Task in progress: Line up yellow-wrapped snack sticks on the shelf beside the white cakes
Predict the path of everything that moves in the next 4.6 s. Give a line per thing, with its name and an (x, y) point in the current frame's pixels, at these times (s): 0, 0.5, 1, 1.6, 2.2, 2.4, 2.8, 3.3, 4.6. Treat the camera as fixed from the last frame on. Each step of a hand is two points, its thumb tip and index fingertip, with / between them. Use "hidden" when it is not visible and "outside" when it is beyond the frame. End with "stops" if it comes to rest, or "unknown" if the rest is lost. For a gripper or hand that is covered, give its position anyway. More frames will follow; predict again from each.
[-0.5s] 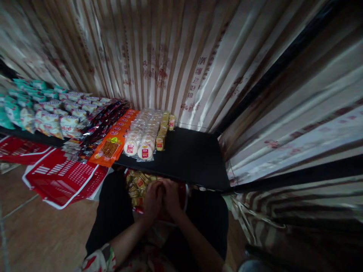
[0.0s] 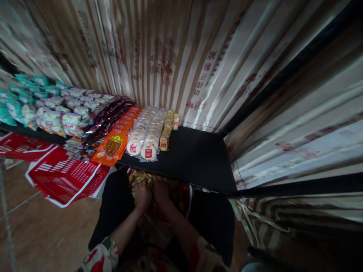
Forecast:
yellow-wrapped snack stick: hidden (151, 180) (166, 187) (182, 185) (186, 182) (188, 181) (189, 180) (192, 184) (182, 133)
left hand: (147, 187)/(148, 180) (147, 185)/(147, 178) (156, 191)/(159, 181) (173, 189)/(176, 177) (179, 183)/(178, 170) (182, 182)/(180, 170) (185, 182)/(181, 174) (187, 179)/(183, 175) (184, 142)/(182, 138)
right hand: (155, 184)/(151, 179) (157, 185)/(154, 181) (175, 190)/(170, 188) (192, 188)/(191, 186) (197, 185)/(191, 181) (198, 184)/(192, 180) (200, 185)/(193, 180) (205, 191)/(199, 185) (183, 136)/(185, 131)

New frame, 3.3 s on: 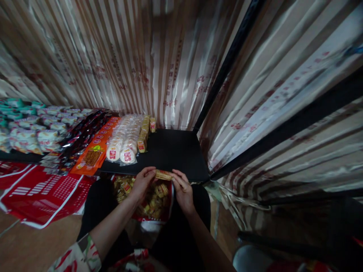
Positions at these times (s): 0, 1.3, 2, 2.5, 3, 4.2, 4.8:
yellow-wrapped snack stick: (164, 175) (157, 132) (153, 126) stops
yellow-wrapped snack stick: hidden hidden hidden hidden hidden (129, 185) (146, 174)
left hand: (157, 171)/(156, 169) (158, 141)/(158, 138) (156, 134)/(154, 131) (156, 137)/(157, 133) (150, 170)/(152, 164) unknown
right hand: (175, 179)/(170, 175) (158, 136)/(160, 132) (155, 131)/(156, 129) (157, 136)/(157, 132) (153, 165)/(149, 160) (132, 190)/(132, 185) (148, 179)/(147, 174)

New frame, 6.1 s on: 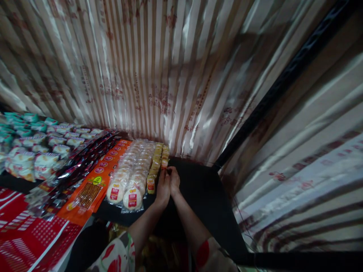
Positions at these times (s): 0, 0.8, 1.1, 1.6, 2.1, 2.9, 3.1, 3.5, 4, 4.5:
yellow-wrapped snack stick: hidden hidden hidden hidden (140, 260) (168, 206) (168, 192) (165, 173) (164, 169) (162, 170)
left hand: (167, 175)/(166, 170) (168, 181)/(169, 174) (164, 211)/(166, 200) outside/(133, 269) outside/(134, 257) (161, 212)/(161, 199) (163, 204)/(165, 193) (167, 190)/(167, 181) (166, 183)/(165, 176) (166, 182)/(165, 175)
right hand: (169, 172)/(167, 170) (168, 179)/(166, 172) (166, 201)/(164, 192) outside/(141, 265) outside/(143, 263) (168, 217)/(167, 210) (169, 200)/(169, 195) (167, 180)/(167, 177) (167, 177)/(166, 176) (165, 178)/(165, 174)

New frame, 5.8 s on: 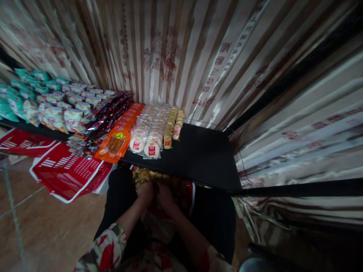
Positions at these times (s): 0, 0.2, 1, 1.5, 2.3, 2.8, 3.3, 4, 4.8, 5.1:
yellow-wrapped snack stick: hidden hidden (167, 183) (180, 167) (177, 136) stops
left hand: (147, 185)/(149, 178) (149, 185)/(149, 179) (160, 185)/(165, 177) (176, 169)/(181, 160) (181, 151)/(181, 142) (181, 149)/(179, 141) (181, 148)/(180, 140) (156, 179)/(160, 176) (152, 189)/(151, 184) (149, 189)/(149, 187)
right hand: (156, 187)/(151, 184) (158, 187)/(154, 182) (173, 187)/(173, 186) (183, 173)/(182, 166) (180, 140)/(180, 138) (180, 140)/(180, 140) (180, 141)/(179, 140) (170, 175)/(166, 173) (157, 192)/(155, 190) (154, 193)/(153, 188)

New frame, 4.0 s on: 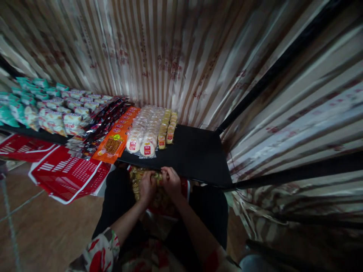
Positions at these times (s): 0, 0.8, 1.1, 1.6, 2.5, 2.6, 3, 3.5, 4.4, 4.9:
yellow-wrapped snack stick: hidden hidden hidden (160, 167) (169, 141) stops
left hand: (151, 177)/(156, 174) (148, 187)/(147, 183) (145, 187)/(145, 185) (158, 171)/(158, 167) (166, 155)/(171, 145) (166, 155)/(171, 145) (165, 151)/(167, 143) (166, 152)/(167, 144) (153, 183)/(155, 182) (157, 184)/(155, 184)
right hand: (165, 172)/(161, 170) (153, 191)/(151, 188) (150, 191)/(150, 186) (161, 174)/(163, 169) (172, 143)/(173, 139) (173, 143)/(173, 139) (172, 142)/(172, 138) (171, 142)/(171, 141) (164, 185)/(160, 181) (163, 191)/(158, 183)

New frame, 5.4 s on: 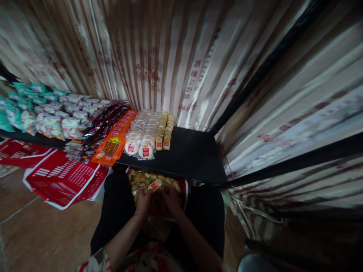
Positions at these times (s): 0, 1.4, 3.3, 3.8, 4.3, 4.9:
yellow-wrapped snack stick: (155, 185) (167, 144) stops
left hand: (150, 189)/(148, 187) (164, 159)/(167, 151) (166, 157)/(167, 148) stops
right hand: (162, 188)/(162, 187) (169, 147)/(172, 142) unknown

